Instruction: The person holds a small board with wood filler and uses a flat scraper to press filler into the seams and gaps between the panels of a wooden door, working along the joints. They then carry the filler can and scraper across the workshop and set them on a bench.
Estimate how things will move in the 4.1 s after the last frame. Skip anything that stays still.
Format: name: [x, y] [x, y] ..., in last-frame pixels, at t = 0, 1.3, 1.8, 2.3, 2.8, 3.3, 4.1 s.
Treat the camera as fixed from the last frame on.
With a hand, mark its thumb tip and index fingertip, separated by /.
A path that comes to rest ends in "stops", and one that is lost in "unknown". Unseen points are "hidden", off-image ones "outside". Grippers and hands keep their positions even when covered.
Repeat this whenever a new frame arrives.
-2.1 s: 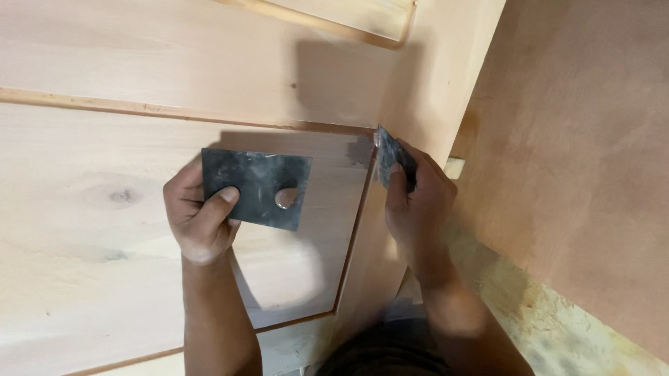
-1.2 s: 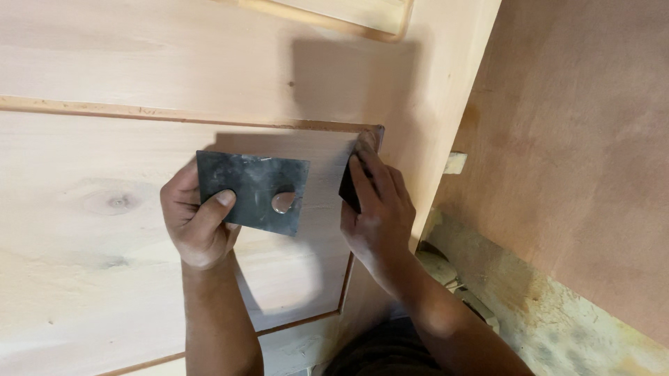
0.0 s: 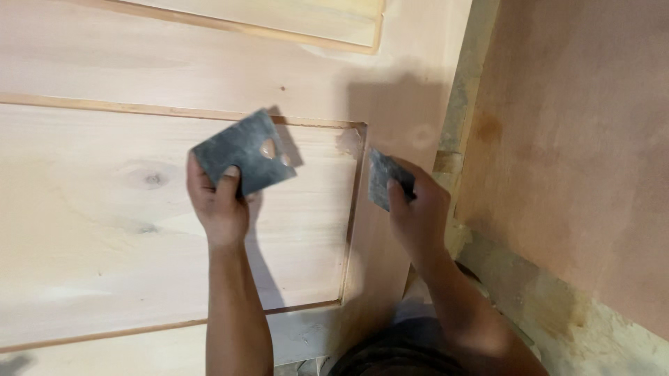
dark metal plate with filler blobs: [245, 155] [239, 161] [238, 159] [284, 185] [249, 167] [245, 175] [245, 172]
flat metal scraper: [389, 180] [345, 163] [329, 168] [344, 229] [393, 132] [379, 139] [384, 144]
left hand: [234, 168]/[224, 148] [226, 174]/[215, 167] [227, 172]/[219, 165] [274, 199]/[267, 177] [244, 185]/[234, 173] [242, 192]/[234, 181] [242, 190]/[235, 181]
right hand: [392, 181]/[394, 160] [337, 172]/[352, 138] [329, 190]/[329, 154] [354, 237]/[344, 213] [409, 136]/[394, 127] [394, 136]/[379, 132] [397, 150]/[391, 141]

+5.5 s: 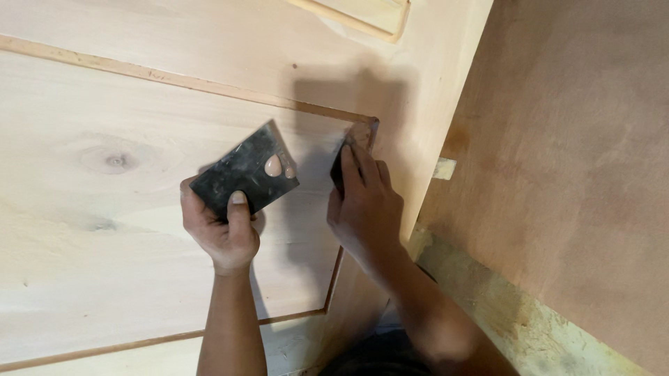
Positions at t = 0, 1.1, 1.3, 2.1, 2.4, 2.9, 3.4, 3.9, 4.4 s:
dark metal plate with filler blobs: [245, 173] [244, 174] [244, 174] [238, 169] [229, 167] [316, 182] [491, 144] [485, 131] [501, 73]
flat metal scraper: [343, 165] [343, 162] [347, 162] [369, 216] [388, 222] [459, 173] [558, 166] [537, 135] [616, 54]
left hand: [235, 192]/[223, 176] [233, 192]/[220, 181] [232, 190]/[221, 181] [228, 190]/[216, 174] [224, 191]/[209, 168] [319, 196]/[289, 175] [486, 161]/[480, 136] [478, 144]/[472, 123] [492, 86]/[482, 58]
right hand: [341, 189]/[349, 148] [344, 184]/[348, 145] [353, 186]/[351, 148] [372, 222]/[363, 196] [397, 225]/[384, 207] [464, 170]/[454, 173] [560, 167]/[552, 148] [549, 140]/[543, 121] [641, 39]/[625, 26]

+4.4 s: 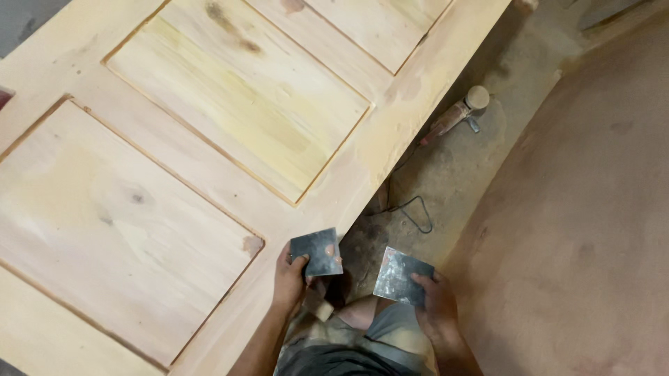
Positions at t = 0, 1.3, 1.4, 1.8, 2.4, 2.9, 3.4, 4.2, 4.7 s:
dark metal plate with filler blobs: [316, 253] [433, 164] [424, 154] [371, 92] [317, 64] [290, 58] [287, 61] [292, 63] [292, 27]
flat metal scraper: [403, 278] [513, 130] [510, 125] [468, 78] [405, 58] [358, 39] [321, 14] outside [314, 6]
left hand: [306, 256]/[308, 240] [426, 169]/[417, 155] [418, 160]/[409, 147] [366, 98]/[359, 89] [313, 72]/[306, 64] [286, 64]/[280, 57] [283, 66]/[276, 60] [289, 68]/[281, 63] [285, 32]/[281, 23]
right hand: [415, 274]/[411, 264] [523, 126]/[511, 119] [520, 120]/[509, 114] [472, 72]/[467, 69] [405, 53]/[400, 55] [359, 36]/[352, 38] [324, 12]/[318, 13] [310, 1]/outside outside/[310, 2]

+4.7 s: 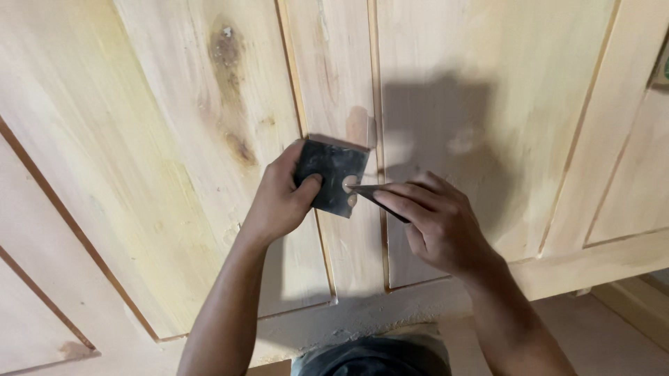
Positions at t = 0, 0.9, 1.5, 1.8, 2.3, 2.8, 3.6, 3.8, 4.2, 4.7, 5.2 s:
dark metal plate with filler blobs: [330, 176] [215, 100] [213, 114] [214, 116] [213, 119] [214, 116] stops
flat metal scraper: [380, 202] [381, 197] [398, 163] [393, 154] [361, 165] [368, 172] [389, 156] [370, 156] [354, 169] [391, 147] [353, 161]
left hand: [314, 177]/[325, 148] [204, 113]/[191, 88] [202, 131]/[188, 128] [203, 132]/[189, 129] [201, 135]/[187, 129] [203, 128]/[188, 122] [202, 129]/[187, 125] [202, 131]/[185, 123] [201, 132]/[185, 121] [202, 130]/[189, 128] [206, 128]/[190, 123]
right hand: [405, 207]/[381, 193] [385, 201]/[379, 181] [401, 166]/[402, 146] [396, 159]/[397, 138] [350, 170]/[368, 140] [366, 177]/[362, 157] [385, 155]/[384, 143] [370, 169]/[374, 144] [356, 182]/[347, 160] [393, 154]/[392, 134] [338, 178]/[361, 138]

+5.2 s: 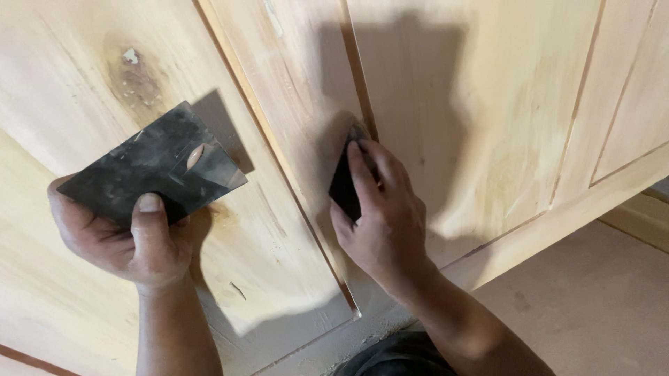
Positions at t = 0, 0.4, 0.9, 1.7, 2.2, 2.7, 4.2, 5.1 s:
dark metal plate with filler blobs: [155, 169] [151, 172] [150, 166] [306, 197] [202, 167] [195, 165] [272, 254] [298, 280]
flat metal scraper: [349, 175] [327, 178] [386, 174] [389, 253] [347, 117] [358, 226] [353, 279] [372, 302]
left hand: [145, 197]/[121, 190] [139, 199]/[118, 193] [140, 199]/[105, 182] [288, 227]/[272, 191] [199, 192]/[167, 173] [185, 189]/[136, 163] [264, 276]/[247, 249] [287, 298]/[275, 279]
right hand: [335, 197]/[354, 146] [314, 211]/[334, 153] [391, 176]/[373, 158] [396, 253]/[383, 239] [361, 124]/[349, 108] [368, 236]/[350, 217] [375, 274]/[349, 271] [388, 311]/[374, 294]

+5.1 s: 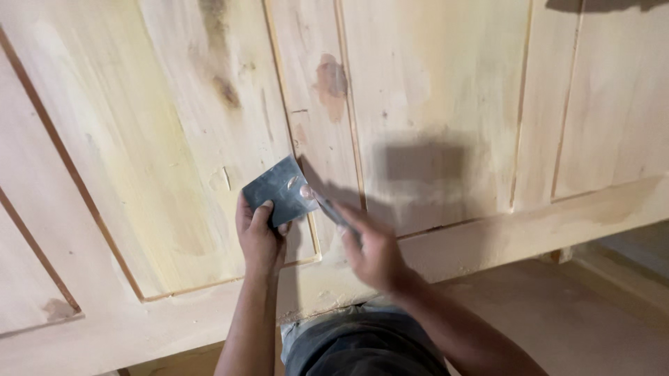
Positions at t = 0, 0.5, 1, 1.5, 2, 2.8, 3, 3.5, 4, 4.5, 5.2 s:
dark metal plate with filler blobs: [280, 193] [301, 223] [390, 252] [507, 304] [528, 296] [535, 216] [517, 200] [513, 203] [491, 190] [499, 206] [495, 214]
flat metal scraper: [331, 212] [378, 269] [398, 307] [455, 317] [517, 304] [567, 277] [581, 243] [629, 196] [622, 182] [571, 209] [567, 209]
left hand: [267, 204]/[262, 186] [287, 230]/[288, 206] [378, 254]/[386, 241] [499, 306]/[511, 291] [523, 298]/[529, 283] [529, 217]/[532, 204] [511, 201]/[510, 189] [510, 208]/[502, 194] [488, 198]/[483, 186] [496, 213]/[488, 201] [492, 221]/[485, 211]
right hand: [343, 226]/[334, 203] [376, 278]/[370, 261] [403, 319]/[397, 302] [461, 330]/[458, 311] [525, 303]/[522, 299] [577, 273]/[572, 265] [591, 243]/[582, 229] [634, 192]/[625, 188] [627, 182]/[619, 176] [581, 204]/[568, 209] [578, 205]/[569, 208]

